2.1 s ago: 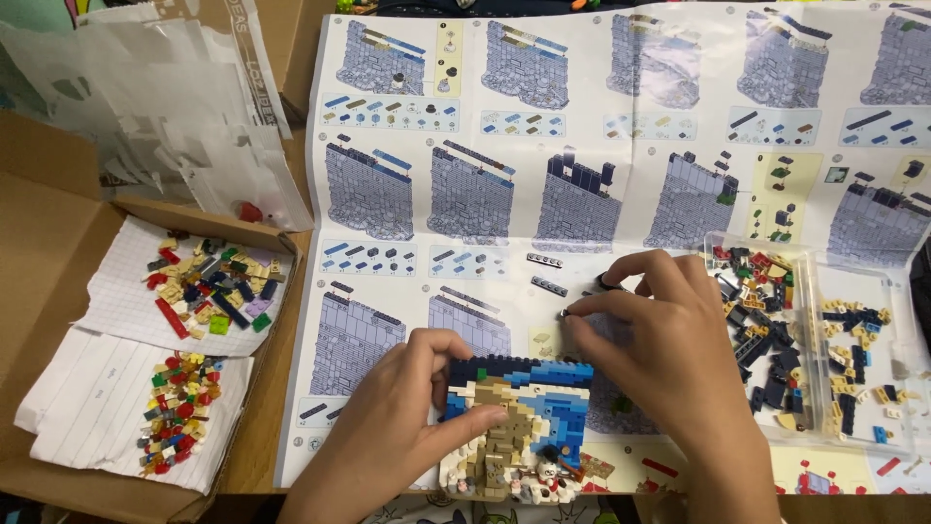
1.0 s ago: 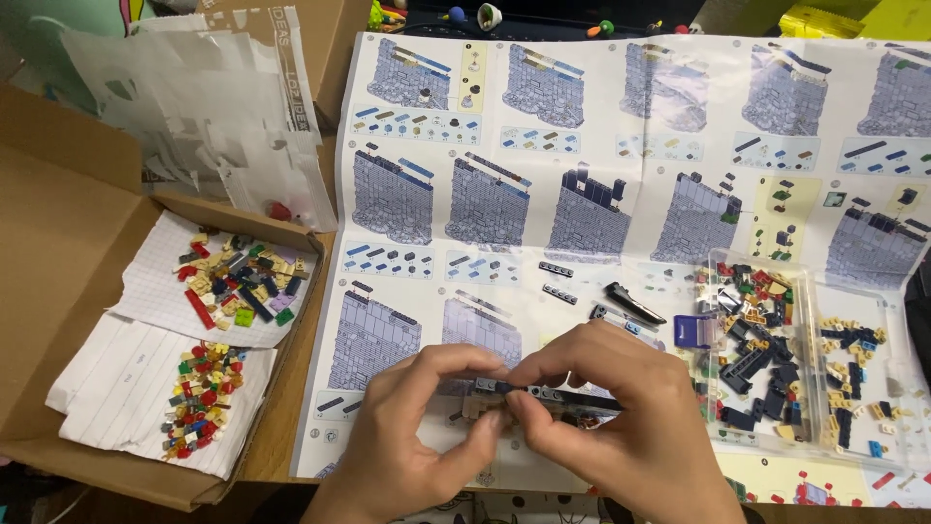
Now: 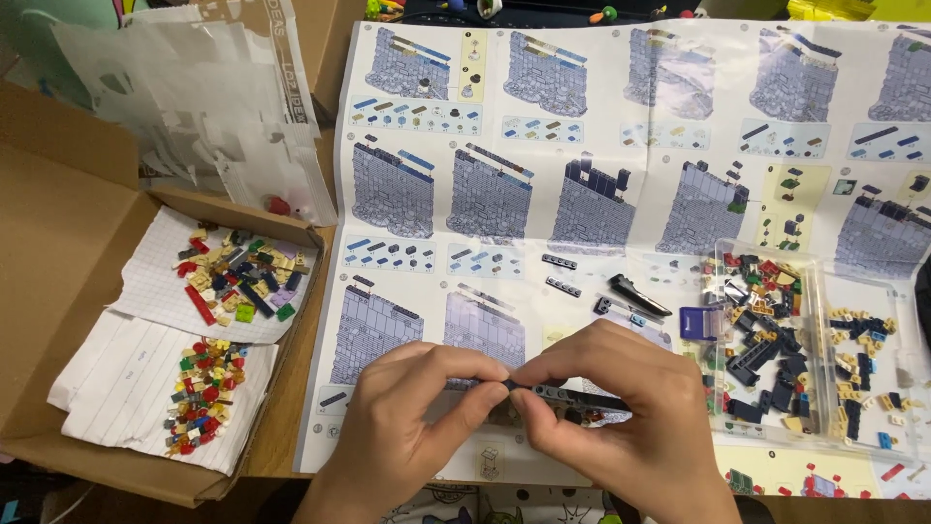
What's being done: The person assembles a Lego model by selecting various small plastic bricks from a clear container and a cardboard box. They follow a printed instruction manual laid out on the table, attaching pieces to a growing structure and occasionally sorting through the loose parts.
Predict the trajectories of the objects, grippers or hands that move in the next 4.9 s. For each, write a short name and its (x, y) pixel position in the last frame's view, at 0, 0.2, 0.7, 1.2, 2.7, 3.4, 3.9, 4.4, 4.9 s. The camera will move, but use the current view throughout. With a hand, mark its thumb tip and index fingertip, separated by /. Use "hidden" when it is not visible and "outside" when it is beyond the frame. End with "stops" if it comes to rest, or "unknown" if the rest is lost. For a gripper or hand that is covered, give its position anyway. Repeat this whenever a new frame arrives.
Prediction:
blue and tan Lego model: (535, 403) (537, 402) (544, 414) (544, 417) (506, 416) (534, 310) (536, 311) (519, 319) (500, 315)
left hand: (496, 389)/(498, 375) (495, 388)/(497, 373) (491, 403)/(493, 393) (499, 401)/(498, 402) (497, 418)/(507, 391) (544, 277)/(534, 247) (546, 281)/(537, 249) (553, 288)/(541, 246) (531, 269)/(521, 234)
right hand: (516, 386)/(516, 379) (515, 384)/(517, 379) (511, 403)/(514, 396) (557, 405)/(560, 366) (516, 402)/(502, 367) (591, 243)/(592, 210) (590, 262)/(593, 229) (578, 270)/(590, 236) (565, 262)/(571, 234)

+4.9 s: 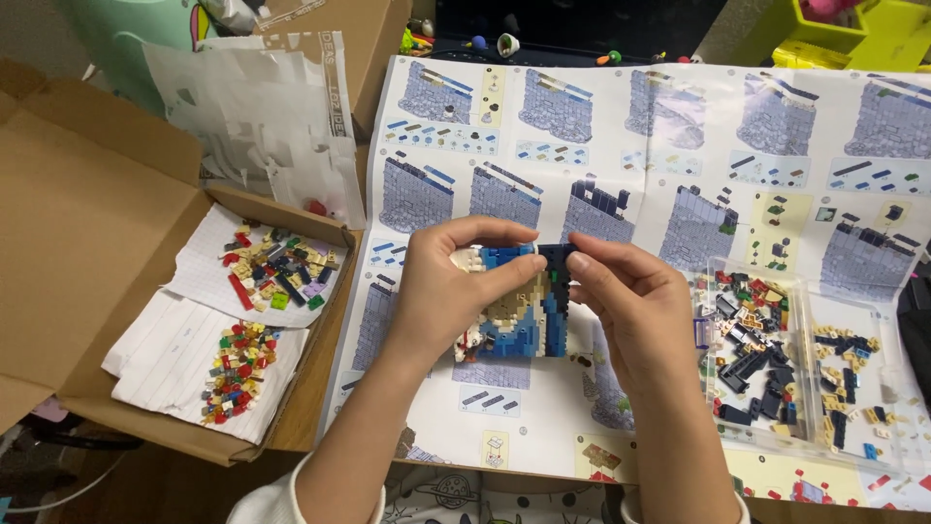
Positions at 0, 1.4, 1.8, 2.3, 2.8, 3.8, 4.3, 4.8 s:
blue and tan Lego model: (512, 304) (523, 280) (533, 322) (458, 296) (547, 380) (540, 381) (529, 385) (456, 327)
left hand: (542, 260)/(534, 231) (541, 237)/(515, 212) (498, 316)/(486, 272) (452, 302)/(441, 279) (523, 387)/(531, 357) (515, 381)/(523, 362) (502, 382)/(508, 365) (441, 334)/(432, 312)
right hand: (572, 261)/(577, 238) (589, 246)/(566, 219) (565, 325)/(568, 304) (639, 301)/(652, 250) (610, 324)/(606, 297) (585, 312)/(582, 298) (587, 316)/(584, 309) (598, 312)/(595, 306)

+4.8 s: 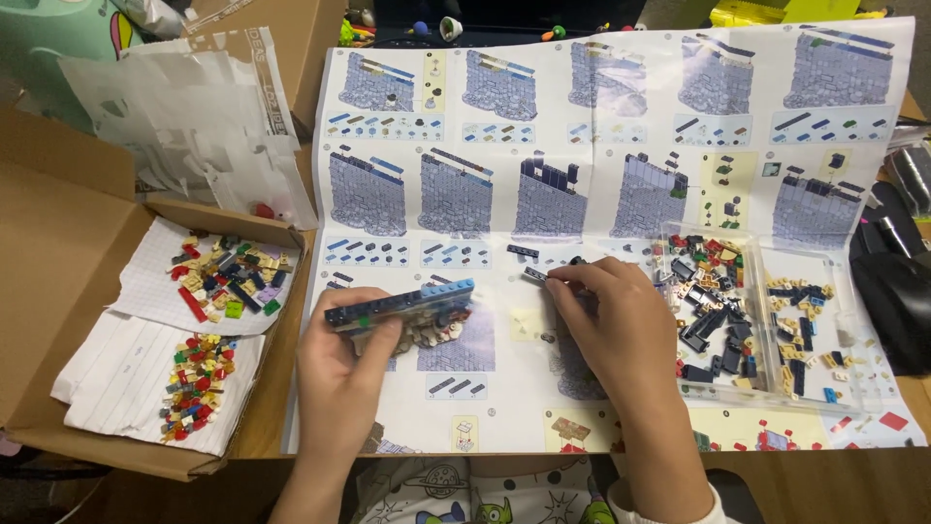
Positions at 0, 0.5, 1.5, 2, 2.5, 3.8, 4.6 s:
blue and tan Lego model: (410, 314) (346, 239) (477, 306) (473, 309) (473, 309) (427, 309) (436, 314)
left hand: (396, 323)/(384, 302) (322, 265)/(310, 287) (451, 309)/(452, 296) (467, 314)/(459, 286) (462, 305)/(459, 291) (413, 297)/(401, 285) (421, 302)/(411, 289)
right hand: (554, 286)/(553, 281) (556, 292)/(552, 285) (553, 295)/(551, 288) (565, 280)/(560, 274) (562, 279)/(557, 272) (554, 338)/(550, 327) (600, 308)/(606, 292)

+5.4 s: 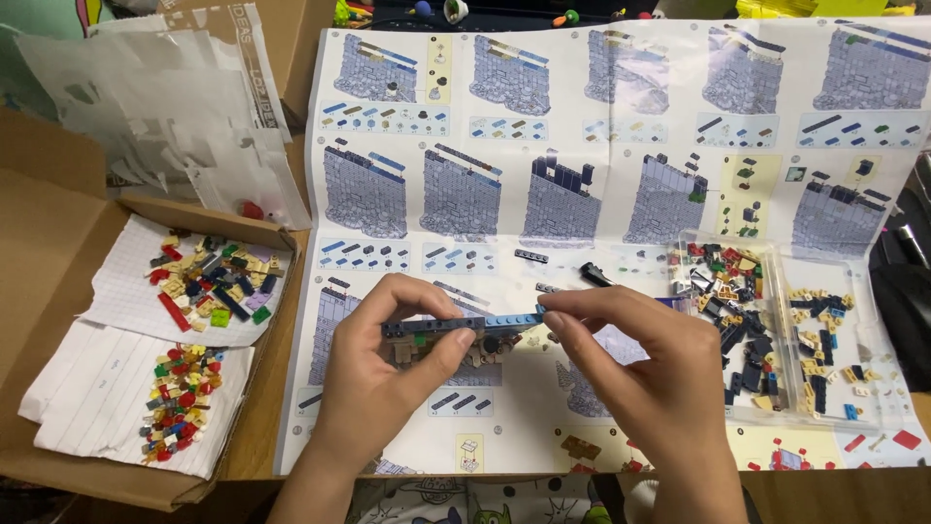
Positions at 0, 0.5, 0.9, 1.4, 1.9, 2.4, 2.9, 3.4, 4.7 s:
blue and tan Lego model: (465, 338) (462, 339) (461, 336) (462, 334) (465, 350) (464, 353) (463, 352) (470, 356) (459, 362)
right hand: (552, 320)/(543, 303) (544, 327)/(536, 313) (545, 329)/(539, 312) (541, 326)/(534, 311) (546, 326)/(536, 308) (528, 325)/(525, 301) (538, 302)/(497, 299) (562, 317)/(544, 276) (523, 334)/(516, 316)

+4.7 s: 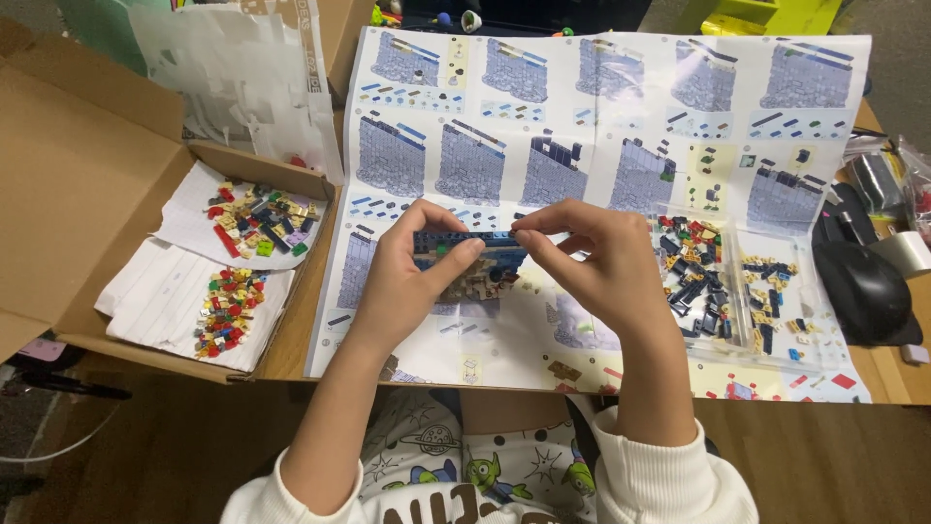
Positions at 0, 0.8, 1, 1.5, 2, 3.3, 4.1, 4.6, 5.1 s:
dark blue narrow Lego plate: hidden (504, 241) (497, 246) (499, 241) (506, 247) (484, 240) (493, 240) stops
left hand: (479, 248)/(462, 240) (481, 252)/(463, 243) (484, 254)/(474, 242) (483, 253)/(478, 245) (482, 253)/(478, 246) (478, 248)/(476, 242) stops
right hand: (522, 239)/(517, 226) (532, 227)/(510, 217) (518, 232)/(510, 241) (519, 231)/(517, 241) (536, 237)/(520, 210) (503, 244)/(499, 233) (507, 259)/(506, 224) (505, 253)/(502, 233) (508, 251)/(504, 232)

